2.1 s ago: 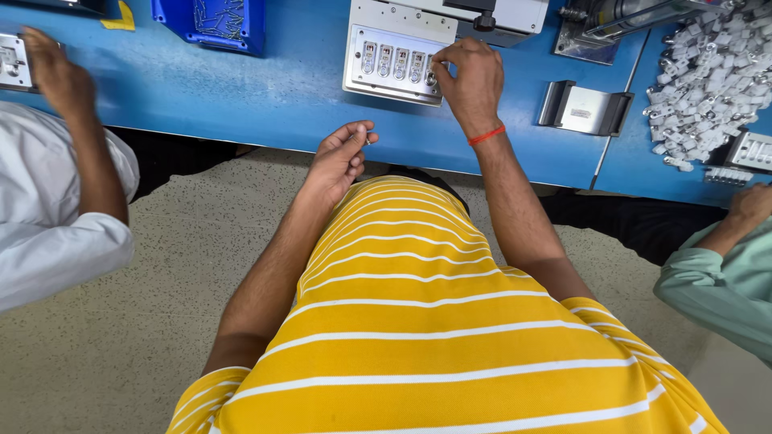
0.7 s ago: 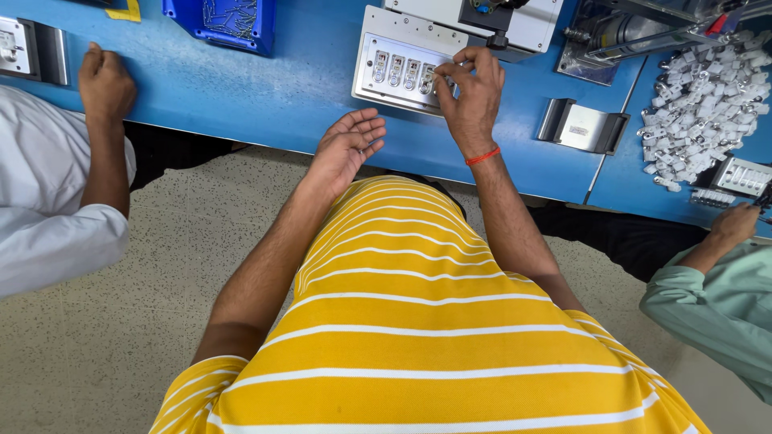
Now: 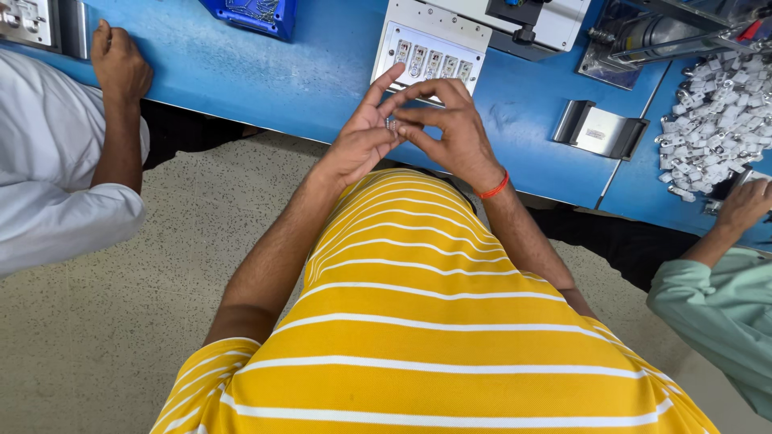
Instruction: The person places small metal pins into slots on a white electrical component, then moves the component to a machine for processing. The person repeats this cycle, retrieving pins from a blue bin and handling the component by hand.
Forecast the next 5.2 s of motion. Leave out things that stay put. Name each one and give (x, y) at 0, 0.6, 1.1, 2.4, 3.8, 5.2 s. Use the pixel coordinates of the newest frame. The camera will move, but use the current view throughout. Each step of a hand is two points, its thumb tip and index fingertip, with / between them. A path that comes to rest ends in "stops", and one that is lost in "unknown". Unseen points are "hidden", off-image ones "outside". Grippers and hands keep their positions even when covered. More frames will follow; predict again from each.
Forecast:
bunch of small metal pins: (391, 123) (358, 131) (361, 130) (383, 108) (366, 108) hidden
left hand: (399, 136)/(397, 64) (367, 125)/(371, 99) (367, 140)/(373, 105) (381, 106)/(386, 104) (368, 109)/(377, 104) (350, 107)/(351, 89)
right hand: (401, 135)/(399, 116) (443, 73)/(449, 62) (433, 66)/(437, 59) (404, 110)/(404, 101) (415, 48)/(421, 46) (392, 58)/(394, 51)

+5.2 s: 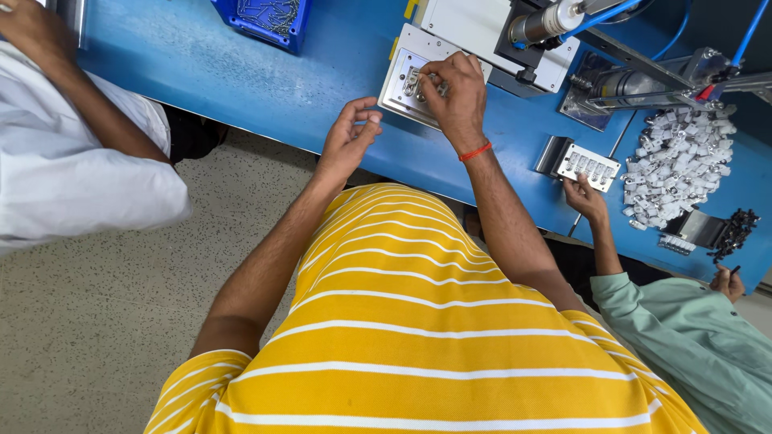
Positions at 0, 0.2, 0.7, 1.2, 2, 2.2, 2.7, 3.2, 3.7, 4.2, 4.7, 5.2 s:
five-slot metal fixture plate: (422, 88) (422, 88) (422, 88) (422, 88) (431, 81) (428, 81) (328, 45) outside outside outside stops
five-slot metal fixture plate: (589, 168) (589, 168) (589, 168) (589, 168) (589, 168) (589, 168) (589, 168) (589, 168) (589, 168) (589, 168) (569, 160) (470, 114)
left hand: (376, 119)/(376, 102) (369, 120)/(369, 105) (370, 120)/(370, 105) (369, 120)/(367, 105) (380, 128)/(376, 108) (388, 136)/(382, 113) (310, 60)/(315, 47) outside outside outside (304, 182)/(301, 172) (300, 201)/(298, 197)
right hand: (421, 78)/(423, 72) (417, 75)/(420, 70) (419, 76)/(423, 73) (416, 80)/(419, 75) (417, 123)/(430, 53) (419, 112)/(426, 55) (343, 131)/(349, 43) (407, 148)/(422, 103) (431, 156)/(447, 118) (523, 161)/(541, 144) (558, 169)/(573, 140) (455, 142)/(478, 99)

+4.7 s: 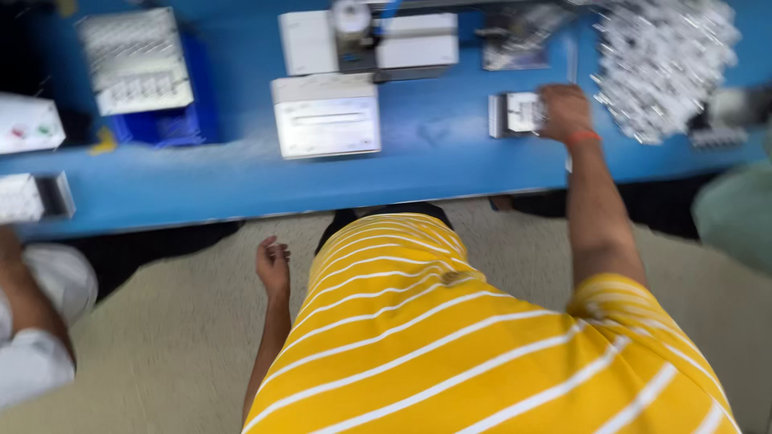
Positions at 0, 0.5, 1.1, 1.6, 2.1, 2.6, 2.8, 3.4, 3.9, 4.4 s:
five-slot metal fixture plate: (536, 112) (336, 143) (300, 131) stops
five-slot metal fixture plate: (18, 198) (18, 198) (18, 198) (18, 198) (18, 198) (18, 198) (18, 198) (300, 161) (412, 174) (530, 163)
left hand: (279, 244)/(276, 236) (298, 257)/(299, 253) (291, 266)/(293, 263) (283, 249)/(284, 243) (284, 251)/(286, 247) (248, 236)/(247, 233) (206, 191)/(194, 189) (301, 174)/(269, 156) (303, 185)/(299, 165) (286, 189)/(281, 173)
right hand: (537, 124)/(537, 87) (360, 165)/(357, 119) (317, 164)/(314, 104) (315, 168)/(304, 98) unknown

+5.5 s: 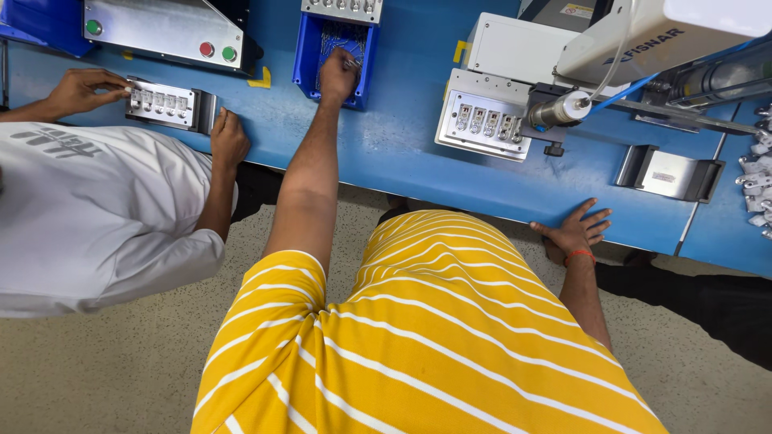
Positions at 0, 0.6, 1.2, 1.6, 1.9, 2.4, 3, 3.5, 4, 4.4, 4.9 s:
bunch of small metal pins: (350, 64) (330, 55) (332, 66) (335, 63) (339, 69) (338, 71) (339, 70) (337, 68) (336, 57) (352, 105) (406, 173)
left hand: (355, 64)/(351, 55) (328, 48)/(335, 44) (320, 44)/(331, 53) (342, 64)/(335, 59) (347, 84)/(339, 67) (349, 88)/(346, 79) (349, 74)/(341, 68) (354, 72)/(344, 70) (337, 49)/(346, 63) (346, 95)/(348, 86) (411, 161)/(417, 154)

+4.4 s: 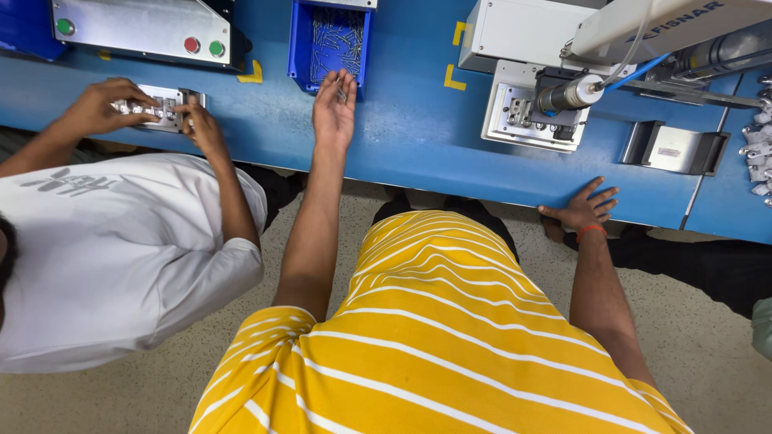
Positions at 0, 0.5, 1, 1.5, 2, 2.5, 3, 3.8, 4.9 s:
bunch of small metal pins: (341, 92) (405, 161) (518, 187) (543, 193) (508, 192) (497, 174) (468, 152) (464, 137) (473, 138)
left hand: (335, 81)/(335, 72) (409, 148)/(415, 139) (527, 177)/(529, 180) (551, 178)/(556, 181) (513, 195)/(519, 175) (501, 177)/(505, 157) (479, 154)/(485, 133) (467, 144)/(473, 119) (479, 141)/(484, 115)
right hand: (536, 207)/(606, 176) (540, 202)/(605, 172) (556, 198)/(556, 184) (588, 186)/(591, 181) (585, 111)/(587, 109) (568, 110)/(573, 106) (559, 107)/(561, 106) (557, 107)/(557, 103) (496, 156)/(507, 128)

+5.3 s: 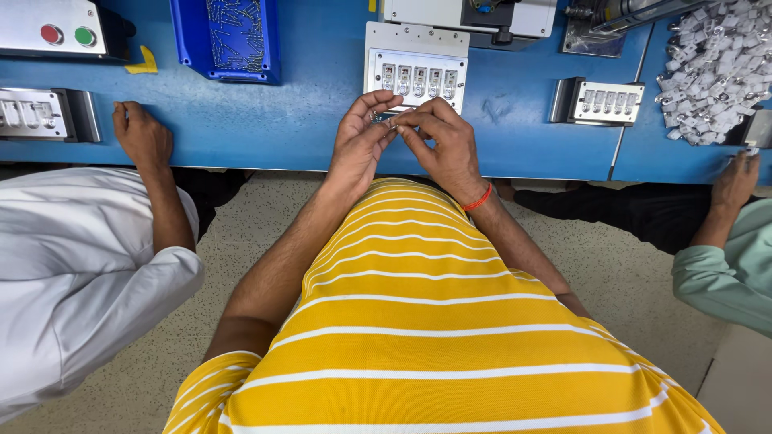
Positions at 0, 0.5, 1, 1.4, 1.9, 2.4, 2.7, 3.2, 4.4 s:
bunch of small metal pins: (381, 119) (364, 112) (363, 117) (376, 116) (366, 124) (370, 126) (379, 128) (356, 135) (375, 127)
left hand: (388, 122)/(389, 92) (375, 113)/(373, 87) (374, 118)/(373, 90) (383, 117)/(388, 91) (371, 127)/(381, 102) (382, 131)/(379, 93) (391, 134)/(390, 96) (360, 122)/(367, 98) (383, 131)/(383, 101)
right hand: (401, 131)/(399, 117) (449, 82)/(451, 77) (424, 89)/(429, 77) (391, 129)/(394, 117) (433, 82)/(435, 72) (402, 104)/(402, 86) (388, 131)/(383, 116) (416, 77)/(417, 68) (377, 130)/(373, 115)

